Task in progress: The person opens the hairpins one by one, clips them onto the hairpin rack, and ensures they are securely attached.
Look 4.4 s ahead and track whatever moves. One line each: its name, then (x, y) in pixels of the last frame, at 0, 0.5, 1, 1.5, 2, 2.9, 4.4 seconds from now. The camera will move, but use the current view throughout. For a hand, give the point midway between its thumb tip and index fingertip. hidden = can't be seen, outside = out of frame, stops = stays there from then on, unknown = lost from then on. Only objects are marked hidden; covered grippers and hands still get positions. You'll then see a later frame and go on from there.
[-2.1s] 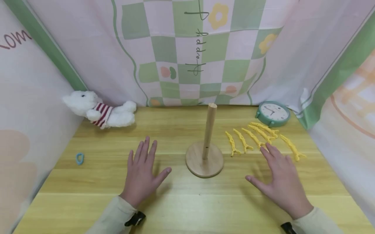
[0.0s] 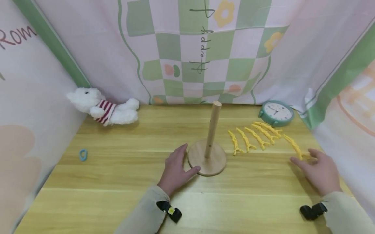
yellow plastic hair clip: (295, 146) (294, 145) (296, 145) (298, 140) (282, 140) (253, 143) (224, 148)
right hand: (309, 153) (312, 157) (314, 157) (312, 152) (297, 150) (272, 155) (240, 161)

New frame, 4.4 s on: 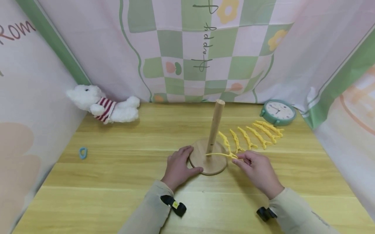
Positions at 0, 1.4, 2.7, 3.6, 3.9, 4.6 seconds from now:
yellow plastic hair clip: (226, 147) (211, 144) stops
right hand: (242, 160) (228, 153) (233, 155) (253, 148) (264, 146) (275, 144)

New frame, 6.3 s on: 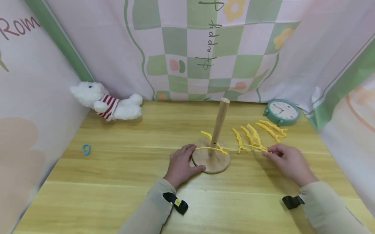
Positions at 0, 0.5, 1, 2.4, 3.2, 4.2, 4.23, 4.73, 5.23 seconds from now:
yellow plastic hair clip: (255, 139) (244, 140) (230, 141) (213, 137) stops
right hand: (273, 152) (263, 154) (248, 153) (232, 148) (233, 148) (249, 147) (250, 147) (259, 142) (261, 143)

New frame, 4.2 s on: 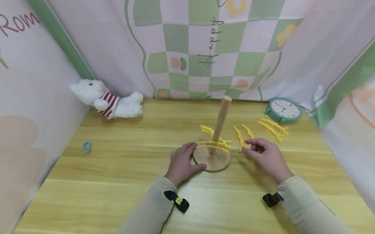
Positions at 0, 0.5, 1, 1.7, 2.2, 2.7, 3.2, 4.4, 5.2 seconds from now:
yellow plastic hair clip: (250, 133) (250, 133) (250, 133) (252, 136) (256, 132) (252, 135) (247, 138) (223, 133) (215, 132)
right hand: (251, 145) (260, 141) (263, 142) (267, 144) (273, 142) (268, 149) (266, 153) (241, 147) (237, 144)

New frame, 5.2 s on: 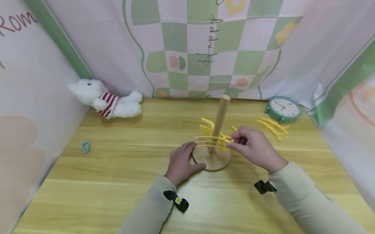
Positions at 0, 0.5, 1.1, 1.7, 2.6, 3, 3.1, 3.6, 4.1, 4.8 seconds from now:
yellow plastic hair clip: (234, 128) (234, 128) (234, 128) (234, 128) (234, 128) (239, 137) (239, 137) (242, 136) (244, 134) (247, 131)
right hand: (237, 144) (237, 143) (242, 141) (254, 139) (249, 144) (248, 146) (249, 146) (252, 143) (259, 140) (267, 142)

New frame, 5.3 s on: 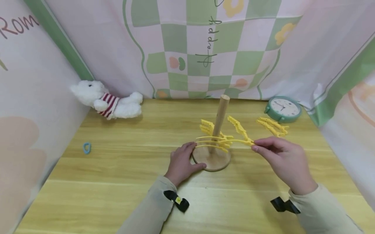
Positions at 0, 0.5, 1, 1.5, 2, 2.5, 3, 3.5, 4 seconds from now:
yellow plastic hair clip: (239, 133) (227, 129) (220, 127) (216, 126) stops
right hand: (261, 145) (247, 139) (239, 138) (236, 137) (238, 139) (239, 139) (249, 136) (260, 132) (274, 131)

